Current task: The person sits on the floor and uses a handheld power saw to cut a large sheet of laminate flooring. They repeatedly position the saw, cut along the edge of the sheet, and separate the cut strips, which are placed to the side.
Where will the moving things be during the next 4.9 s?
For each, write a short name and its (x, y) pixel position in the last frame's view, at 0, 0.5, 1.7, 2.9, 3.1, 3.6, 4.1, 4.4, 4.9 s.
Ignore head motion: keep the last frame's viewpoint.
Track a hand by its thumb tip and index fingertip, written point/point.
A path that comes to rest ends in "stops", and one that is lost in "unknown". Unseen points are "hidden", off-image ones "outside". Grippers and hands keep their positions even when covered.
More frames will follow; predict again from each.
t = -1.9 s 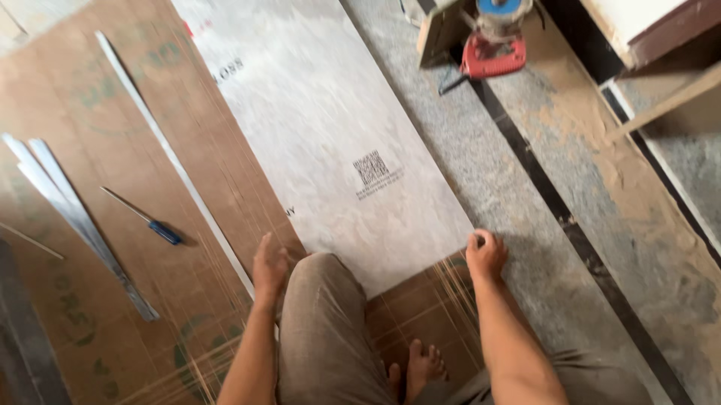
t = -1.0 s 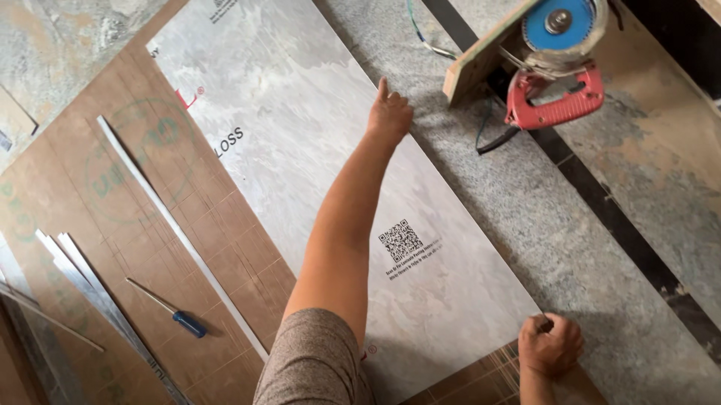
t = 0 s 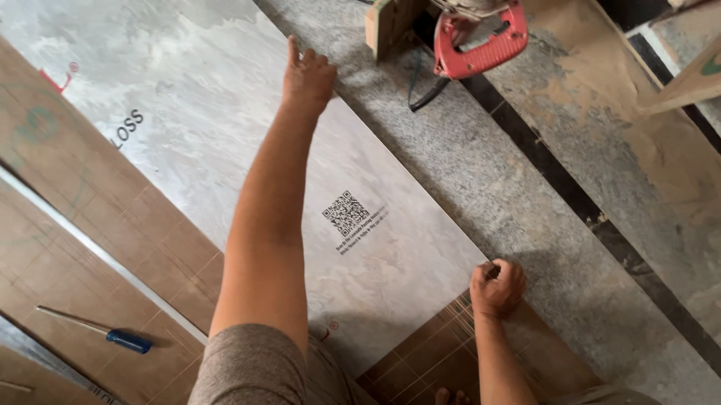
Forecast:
red handheld power saw with guide plate: (464, 20) (464, 20) (464, 20) (464, 20) (464, 20) outside (474, 60) (534, 229) (547, 259)
large grey marble-pattern laminate sheet: (242, 129) (234, 118) (216, 111) stops
left hand: (329, 76)/(332, 70) (328, 61)/(327, 57) (344, 185)/(307, 168) (342, 176)/(304, 158) (346, 175)/(309, 157) (347, 187)/(310, 172) (342, 187)/(304, 169) stops
right hand: (488, 259)/(497, 260) (485, 251)/(492, 251) (486, 254)/(490, 254) (516, 221)/(519, 224) (526, 92)/(516, 107) outside (513, 124)/(521, 127) (566, 283)/(565, 272) (572, 315)/(580, 296)

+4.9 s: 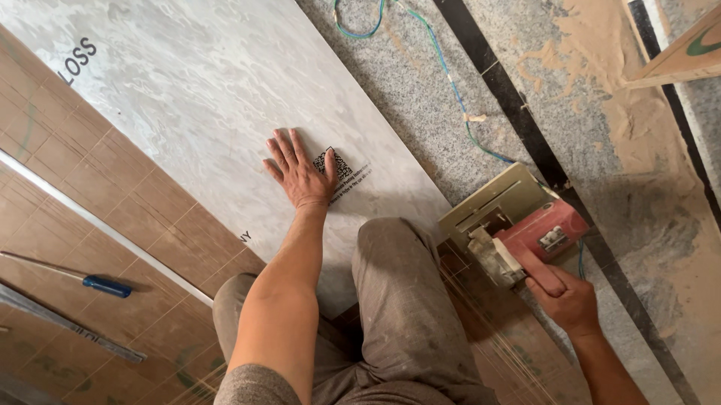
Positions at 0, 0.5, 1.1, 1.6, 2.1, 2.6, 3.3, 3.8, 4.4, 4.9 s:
red handheld power saw with guide plate: (516, 234) (511, 232) (502, 221) (473, 189) (438, 153) (396, 99) (318, 10) outside outside outside
left hand: (330, 152)/(289, 130) (329, 152)/(289, 131) (330, 152)/(289, 130) (333, 153)/(293, 132) (337, 154)/(296, 132) (338, 155)/(298, 133) (340, 155)/(301, 134) (348, 159)/(311, 139) (233, 34)/outside (214, 22)/outside
right hand: (530, 280)/(538, 264) (525, 278)/(531, 269) (516, 261)/(527, 263) (490, 222)/(503, 222) (456, 174)/(471, 177) (414, 113)/(435, 115) outside outside outside outside

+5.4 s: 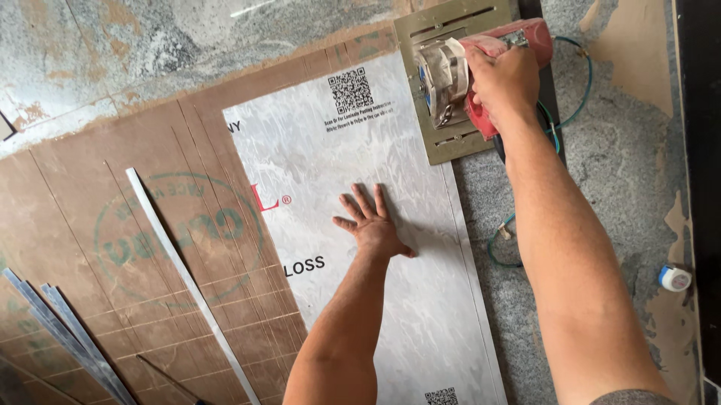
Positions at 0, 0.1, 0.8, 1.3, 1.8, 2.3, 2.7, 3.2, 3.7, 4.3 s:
red handheld power saw with guide plate: (464, 77) (461, 61) (485, 23) (635, 235) (623, 301) (636, 308) (625, 305) stops
thin grey laminate strip: hidden hidden hidden hidden hidden hidden hidden (471, 260) (378, 333) (226, 385)
left hand: (413, 259)/(373, 185) (413, 259)/(374, 186) (407, 255)/(362, 183) (401, 255)/(354, 182) (396, 251)/(350, 178) (395, 247)/(350, 173) (399, 241)/(354, 166) (399, 320)/(383, 284) outside outside
right hand: (468, 49)/(473, 75) (464, 31)/(471, 60) (487, 21)/outside (664, 306)/(631, 281) (630, 347)/(607, 324) (621, 343)/(620, 309) (567, 360)/(574, 334) (500, 388)/(508, 383) outside outside

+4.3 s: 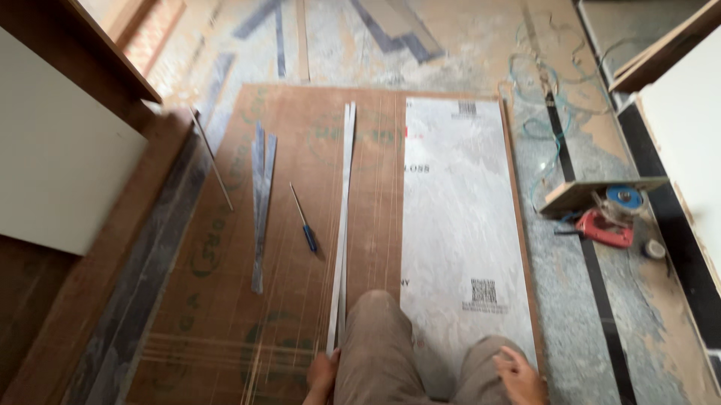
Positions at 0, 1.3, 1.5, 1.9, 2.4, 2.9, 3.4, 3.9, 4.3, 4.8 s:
large grey marble-pattern laminate sheet: (462, 197) (462, 197) (462, 197) (462, 197) (458, 222) (456, 221) (460, 220) (457, 222) (456, 222) (463, 225)
thin grey laminate strip: (342, 219) (350, 194) stops
left hand: (343, 343)/(330, 360) (341, 352)/(333, 358) (324, 326)/(316, 340) (415, 293)/(401, 293) (410, 299)/(391, 297) (404, 293)/(394, 305) (407, 302)/(392, 309) (407, 309)/(391, 310) (407, 309)/(394, 313) (408, 308)/(397, 312)
right hand: (491, 352)/(499, 339) (541, 389)/(551, 392) outside outside (530, 395)/(547, 403) (540, 403)/outside (541, 404)/outside outside (539, 404)/outside (543, 401)/outside

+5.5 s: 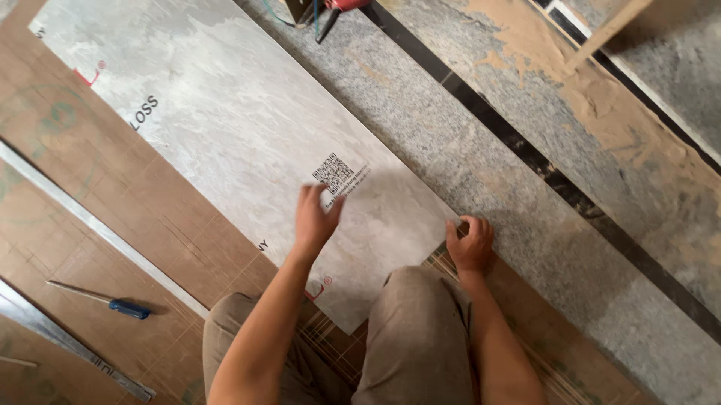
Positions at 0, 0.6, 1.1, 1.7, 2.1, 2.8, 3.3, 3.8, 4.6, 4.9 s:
left hand: (341, 198)/(326, 186) (356, 114)/(357, 116) (358, 114)/(359, 113) (355, 111)/(358, 101) (354, 112)/(359, 107) (353, 111)/(358, 107) (351, 115)/(358, 107) (350, 116)/(356, 102) (359, 204)/(306, 154) (360, 202)/(305, 152)

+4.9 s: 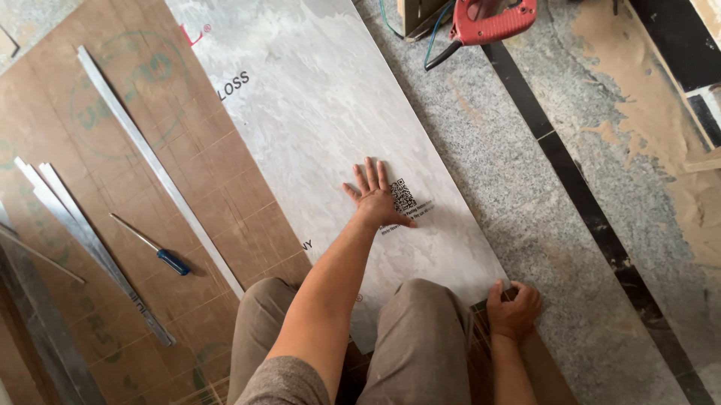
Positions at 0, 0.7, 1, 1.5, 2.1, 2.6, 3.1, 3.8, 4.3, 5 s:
red handheld power saw with guide plate: (475, 17) (475, 17) (475, 17) (475, 17) (475, 17) (475, 17) (475, 17) outside (511, 88) (560, 293)
left hand: (414, 229)/(375, 163) (415, 133)/(415, 106) (415, 106)/(414, 99) (413, 104)/(413, 101) (421, 182)/(385, 140) (410, 223)/(376, 158) (416, 221)/(383, 159) (390, 185)/(362, 111) (394, 183)/(362, 111) (391, 181)/(339, 123)
right hand: (498, 275)/(516, 280) (498, 273)/(514, 277) (497, 273)/(514, 278) (497, 274)/(513, 278) (498, 279)/(514, 283) (497, 287)/(514, 293) (509, 244)/(526, 248) outside/(522, 2) (547, 150)/(543, 135) (570, 357)/(580, 344)

